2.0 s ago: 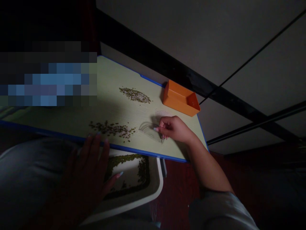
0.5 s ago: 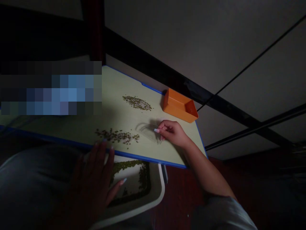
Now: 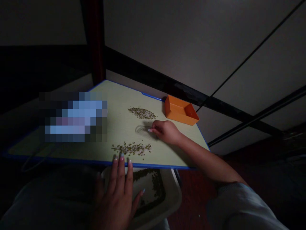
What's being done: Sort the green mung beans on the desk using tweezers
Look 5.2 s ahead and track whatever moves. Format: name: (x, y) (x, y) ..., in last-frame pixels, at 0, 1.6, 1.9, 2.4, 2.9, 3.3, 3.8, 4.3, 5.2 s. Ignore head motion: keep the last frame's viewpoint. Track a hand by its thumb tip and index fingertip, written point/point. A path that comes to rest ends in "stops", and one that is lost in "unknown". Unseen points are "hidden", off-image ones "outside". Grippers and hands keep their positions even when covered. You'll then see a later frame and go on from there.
clear plastic protractor: (146, 132) (177, 145) (182, 149) (179, 150) (178, 156) (170, 156) (163, 156) (160, 156) (156, 154)
right hand: (150, 131)/(154, 132) (178, 141)/(180, 144) (182, 146)/(185, 147) (178, 147)/(182, 148) (179, 155)/(183, 154) (171, 155)/(176, 156) (164, 155)/(168, 156) (162, 156)/(166, 155) (158, 154)/(163, 154)

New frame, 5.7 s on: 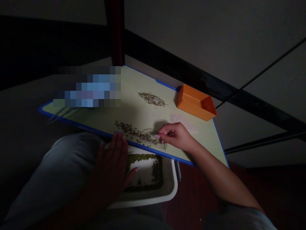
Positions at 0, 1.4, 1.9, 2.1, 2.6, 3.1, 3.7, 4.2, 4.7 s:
clear plastic protractor: (153, 139) (151, 139) (152, 140) (151, 139) (153, 137) (165, 138) (166, 131) (174, 127) (179, 133)
right hand: (155, 139)/(160, 140) (153, 136)/(154, 137) (154, 139)/(156, 140) (153, 137)/(154, 137) (156, 135)/(156, 135) (166, 139)/(170, 140) (167, 129)/(171, 131) (176, 124)/(179, 126) (181, 131)/(185, 133)

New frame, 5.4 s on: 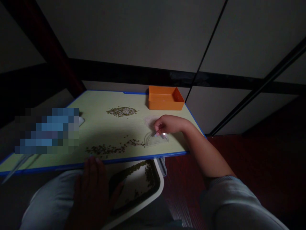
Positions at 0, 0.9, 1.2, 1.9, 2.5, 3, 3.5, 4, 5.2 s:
clear plastic protractor: (157, 139) (157, 137) (156, 135) (153, 131) (155, 139) (155, 135) (155, 140) stops

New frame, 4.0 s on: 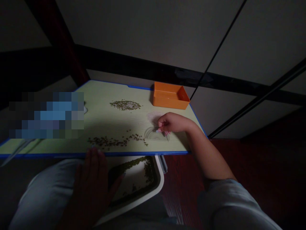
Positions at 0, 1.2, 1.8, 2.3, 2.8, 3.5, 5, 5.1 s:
clear plastic protractor: (157, 134) (156, 136) (158, 137) (158, 144) (157, 142) (158, 140) (157, 137) (156, 137)
right hand: (158, 133)/(163, 133) (157, 135)/(162, 134) (159, 136)/(164, 134) (158, 143)/(165, 140) (158, 142)/(163, 140) (158, 140)/(164, 138) (157, 137)/(164, 135) (157, 136)/(163, 134)

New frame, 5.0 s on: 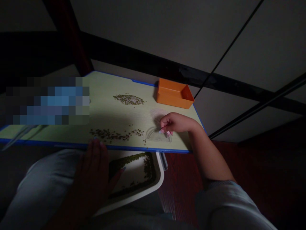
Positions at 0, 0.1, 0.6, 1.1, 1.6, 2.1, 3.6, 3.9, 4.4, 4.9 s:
clear plastic protractor: (159, 134) (159, 134) (158, 135) (158, 138) (159, 143) (157, 136) (156, 138) (154, 140) (151, 138) (145, 139)
right hand: (160, 134)/(166, 133) (159, 133)/(166, 132) (159, 134)/(165, 134) (159, 137)/(164, 136) (161, 143)/(166, 140) (158, 136)/(165, 135) (158, 138)/(164, 137) (155, 138)/(162, 137) (151, 137)/(159, 136) (146, 139)/(154, 137)

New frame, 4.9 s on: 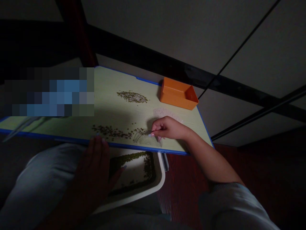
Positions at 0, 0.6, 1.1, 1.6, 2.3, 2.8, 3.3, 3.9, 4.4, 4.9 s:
clear plastic protractor: (148, 139) (146, 137) (147, 138) (155, 130) (162, 125) (162, 124) (160, 126) (158, 130) (156, 123) (156, 126)
right hand: (149, 138)/(157, 137) (146, 137)/(150, 136) (147, 138)/(153, 137) (158, 130)/(165, 131) (166, 123)/(170, 125) (164, 122)/(170, 124) (162, 125)/(168, 126) (161, 128)/(166, 128) (158, 121)/(164, 124) (158, 122)/(161, 125)

